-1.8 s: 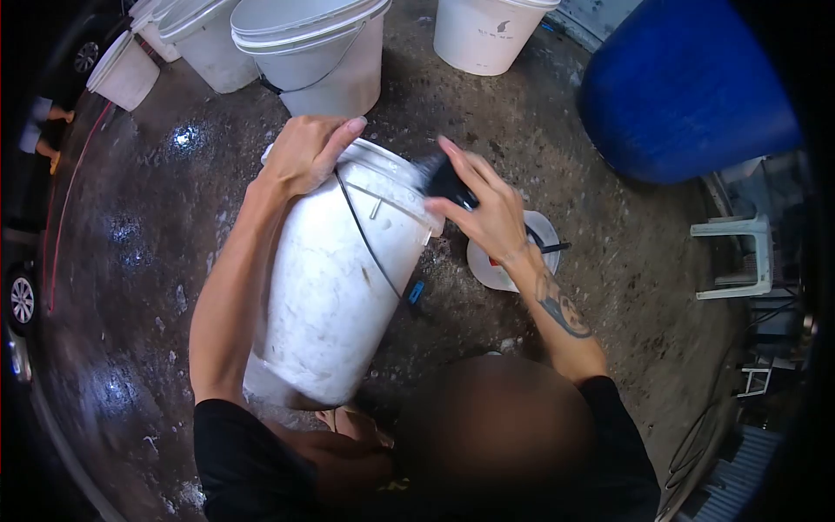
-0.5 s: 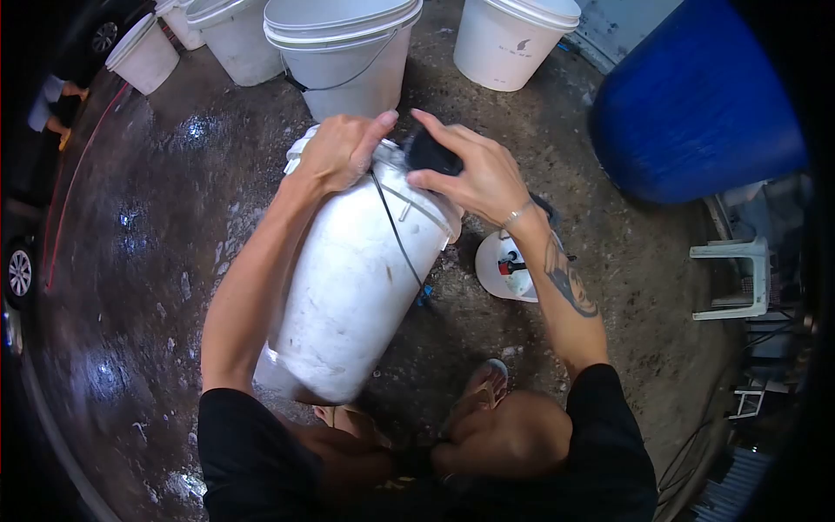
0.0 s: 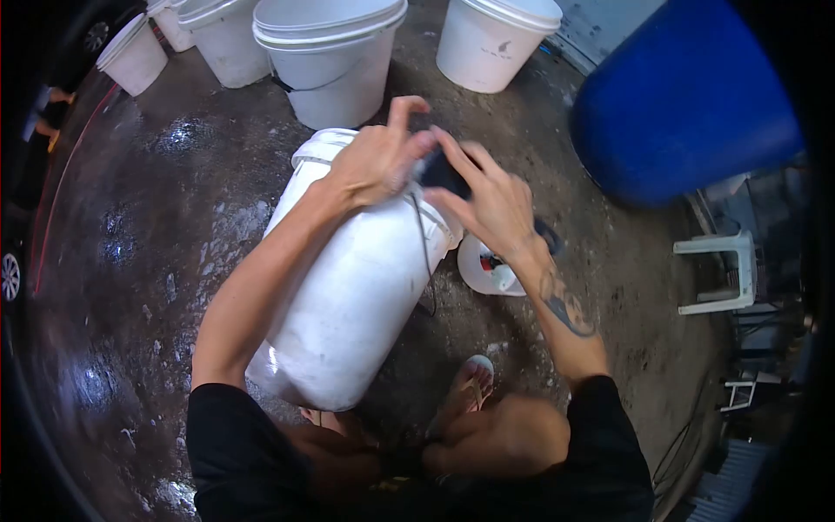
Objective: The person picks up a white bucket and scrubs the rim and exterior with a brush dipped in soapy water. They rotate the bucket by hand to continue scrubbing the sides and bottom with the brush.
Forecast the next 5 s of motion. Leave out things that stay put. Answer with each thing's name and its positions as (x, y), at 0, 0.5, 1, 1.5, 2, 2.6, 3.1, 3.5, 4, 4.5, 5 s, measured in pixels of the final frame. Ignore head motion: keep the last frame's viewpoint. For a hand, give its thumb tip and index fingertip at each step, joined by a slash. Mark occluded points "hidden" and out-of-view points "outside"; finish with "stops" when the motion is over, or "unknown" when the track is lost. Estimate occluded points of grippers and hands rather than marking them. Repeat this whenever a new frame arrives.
large white bucket with wire handle: (355, 274) (355, 272) (341, 274) (316, 267) (315, 265) (327, 277) (330, 282) (318, 281) (319, 264) (326, 260) (370, 278)
black scrub brush: (441, 170) (441, 170) (449, 200) (432, 215) (433, 220) (354, 147) (385, 164) (435, 220) (437, 276) (500, 239) (495, 244)
left hand: (425, 124)/(408, 102) (406, 116)/(386, 101) (385, 104)/(369, 98) (323, 102)/(309, 135) (319, 99)/(308, 130) (325, 93)/(333, 108) (363, 108)/(350, 108) (327, 95)/(326, 108) (346, 145)/(309, 116) (326, 189)/(300, 118) (376, 223)/(370, 136)
right hand: (430, 193)/(439, 133) (435, 198)/(447, 140) (434, 224)/(443, 159) (416, 233)/(422, 171) (420, 235)/(427, 181) (341, 168)/(362, 123) (372, 187)/(390, 133) (425, 232)/(440, 187) (428, 286)/(444, 236) (501, 251)/(510, 236) (491, 255)/(506, 246)

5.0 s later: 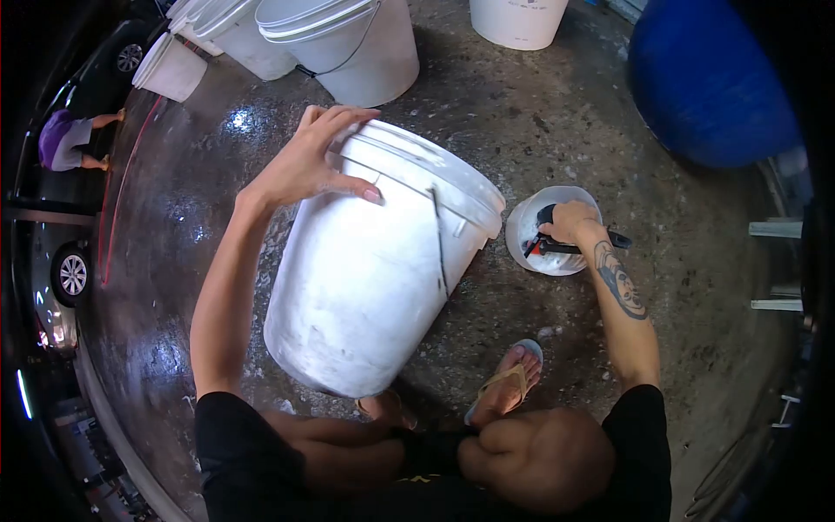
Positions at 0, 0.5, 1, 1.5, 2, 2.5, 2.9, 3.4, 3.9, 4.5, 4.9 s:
large white bucket with wire handle: (376, 258) (374, 274) (353, 262) (347, 259) (346, 260) (342, 261) (343, 263) (332, 265) (335, 264) (337, 262) (345, 269)
black scrub brush: (547, 215) (553, 191) (449, 142) (423, 123) (375, 121) (410, 122) (399, 122) (416, 150) (460, 169) (466, 161) (446, 149)
left hand: (375, 200)/(367, 110) (362, 193)/(338, 140) (350, 164)/(325, 136) (352, 167)/(328, 140) (353, 169)/(330, 137) (352, 169)/(329, 138) (352, 170)/(329, 139) (348, 167)/(326, 139) (348, 171)/(330, 135) (346, 170)/(327, 138) (385, 178)/(357, 131)
right hand: (541, 228)/(560, 219) (544, 214)/(562, 170) (437, 152)/(446, 114) (411, 148)/(412, 99) (387, 157)/(385, 91) (404, 145)/(419, 95) (395, 155)/(404, 91) (408, 185)/(408, 126) (445, 192)/(451, 139) (448, 184)/(455, 136) (421, 173)/(434, 118)

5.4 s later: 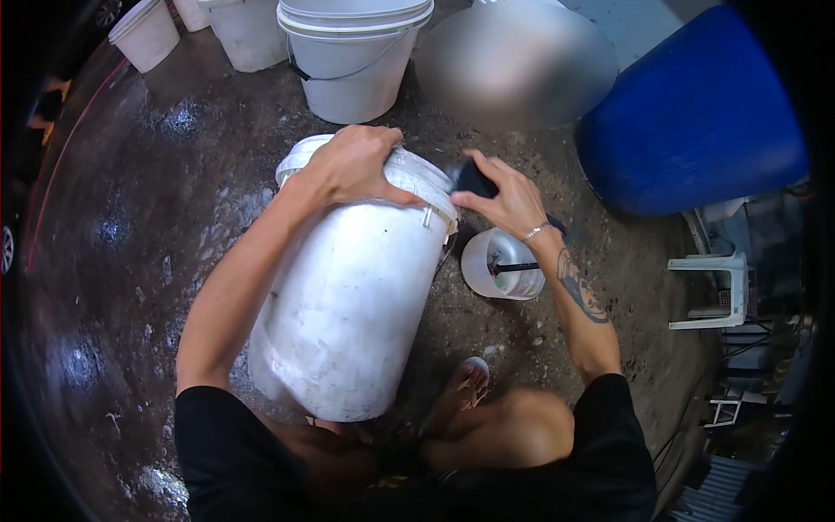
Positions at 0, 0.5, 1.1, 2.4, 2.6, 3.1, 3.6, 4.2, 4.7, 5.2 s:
large white bucket with wire handle: (350, 279) (354, 281) (351, 281) (338, 283) (336, 282) (375, 262) (412, 267) (367, 262) (372, 262) (374, 264)
black scrub brush: (472, 180) (437, 159) (471, 196) (464, 199) (506, 208) (492, 244) (519, 252) (484, 187) (479, 167) (465, 153)
left hand: (416, 203)/(384, 152) (422, 203)/(391, 153) (417, 202)/(385, 153) (350, 105)/(335, 142) (313, 119)/(310, 134) (407, 131)/(368, 117) (480, 133)/(438, 145) (408, 113)/(382, 134) (424, 116)/(393, 135) (426, 116)/(396, 138)
right hand: (447, 200)/(464, 151) (428, 187)/(451, 131) (462, 196)/(470, 167) (458, 209)/(467, 176) (503, 216)/(513, 188) (494, 244)/(500, 248) (514, 262)/(524, 232) (479, 201)/(484, 157) (465, 187)/(481, 136) (460, 183)/(481, 129)

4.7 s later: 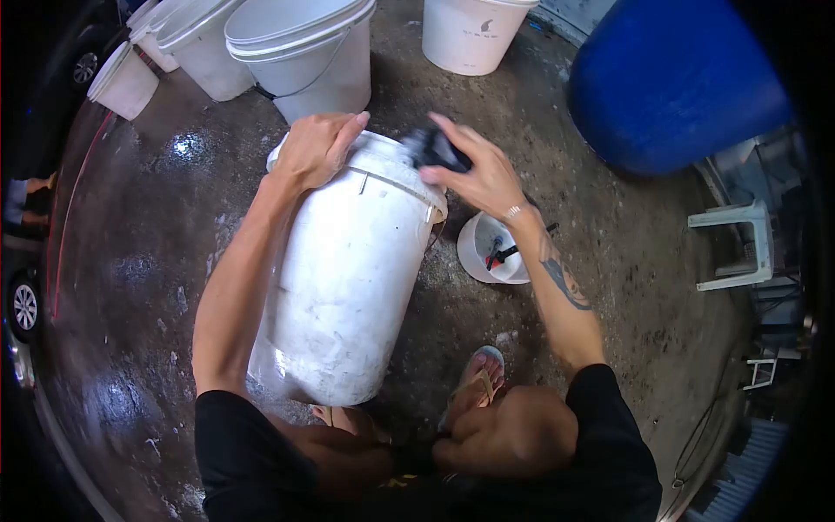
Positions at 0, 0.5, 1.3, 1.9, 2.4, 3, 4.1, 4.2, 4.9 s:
large white bucket with wire handle: (342, 268) (343, 270) (343, 271) (347, 271) (327, 271) (330, 272) (312, 260) stops
black scrub brush: (436, 151) (414, 140) (403, 130) (384, 116) (433, 171) (392, 166) (423, 186) (413, 174) (428, 179)
left hand: (363, 113)/(344, 138) (364, 113)/(347, 140) (366, 104)/(347, 91) (378, 107)/(356, 90) (335, 95)/(334, 93) (333, 96)/(333, 96) (285, 109)/(284, 128) (285, 108)/(284, 129) (295, 107)/(294, 126)
right hand: (422, 176)/(435, 118) (414, 172)/(429, 111) (398, 156)/(407, 100) (369, 149)/(389, 87) (422, 192)/(430, 138) (379, 199)/(390, 128) (415, 190)/(429, 156) (402, 181)/(414, 147) (415, 167)/(436, 156)

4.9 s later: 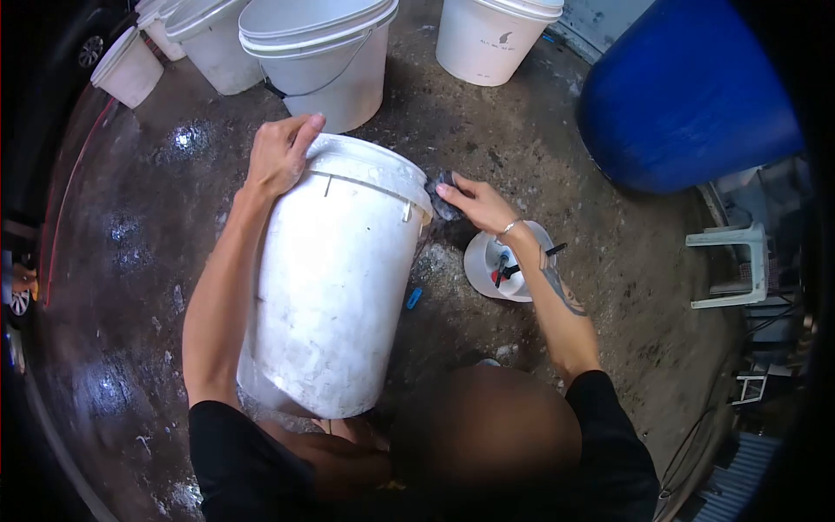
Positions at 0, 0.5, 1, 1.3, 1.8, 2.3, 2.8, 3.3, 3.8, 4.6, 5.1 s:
large white bucket with wire handle: (330, 274) (346, 285) (350, 286) (381, 305) (387, 311) (377, 299) (388, 308) (381, 297) stops
black scrub brush: (446, 194) (412, 162) (470, 194) (406, 186) (423, 195) (497, 219) (412, 169) (476, 178) (496, 174) (422, 151) (500, 185)
left hand: (318, 113)/(313, 131) (340, 102)/(354, 126) (286, 112)/(313, 144) (361, 106)/(382, 156) (391, 120)/(397, 161) (345, 117)/(361, 155) (370, 118)/(386, 165) (366, 144)/(350, 169) (376, 135)/(362, 166) (393, 133)/(380, 169) (369, 128)/(369, 160)
right hand: (436, 184)/(453, 171) (401, 176)/(424, 134) (456, 213)/(469, 163) (402, 220)/(410, 144) (424, 230)/(434, 154) (481, 238)/(495, 180) (402, 190)/(424, 139) (467, 190)/(485, 150) (471, 189)/(493, 147) (421, 184)/(419, 119) (488, 208)/(493, 156)

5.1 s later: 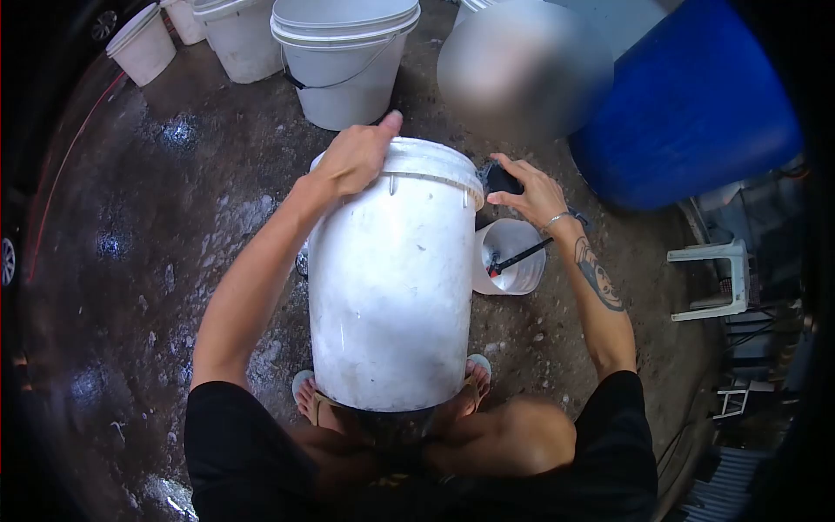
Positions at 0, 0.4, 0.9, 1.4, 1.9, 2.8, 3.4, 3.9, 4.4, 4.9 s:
large white bucket with wire handle: (393, 274) (381, 273) (385, 264) (389, 268) (397, 271) (349, 223) (297, 178) (309, 166) (314, 185) (306, 190)
black scrub brush: (500, 181) (478, 159) (482, 145) (450, 154) (504, 257) (486, 266) (488, 273) (482, 141) (361, 134) (377, 96)
left hand: (395, 113)/(385, 147) (294, 128)/(312, 157) (330, 102)/(349, 147) (345, 105)/(349, 145) (419, 183)/(399, 125) (299, 114)/(264, 98) (204, 154)/(168, 157) (228, 196)/(201, 204) (285, 211)/(252, 192) (298, 228)/(256, 208)
right hand: (487, 201)/(494, 156) (468, 181)/(468, 137) (468, 174)/(462, 125) (442, 182)/(441, 124) (509, 270)/(511, 239) (498, 283)/(490, 247) (500, 285)/(507, 280) (479, 168)/(493, 123) (365, 154)/(380, 110) (363, 121)/(368, 86)

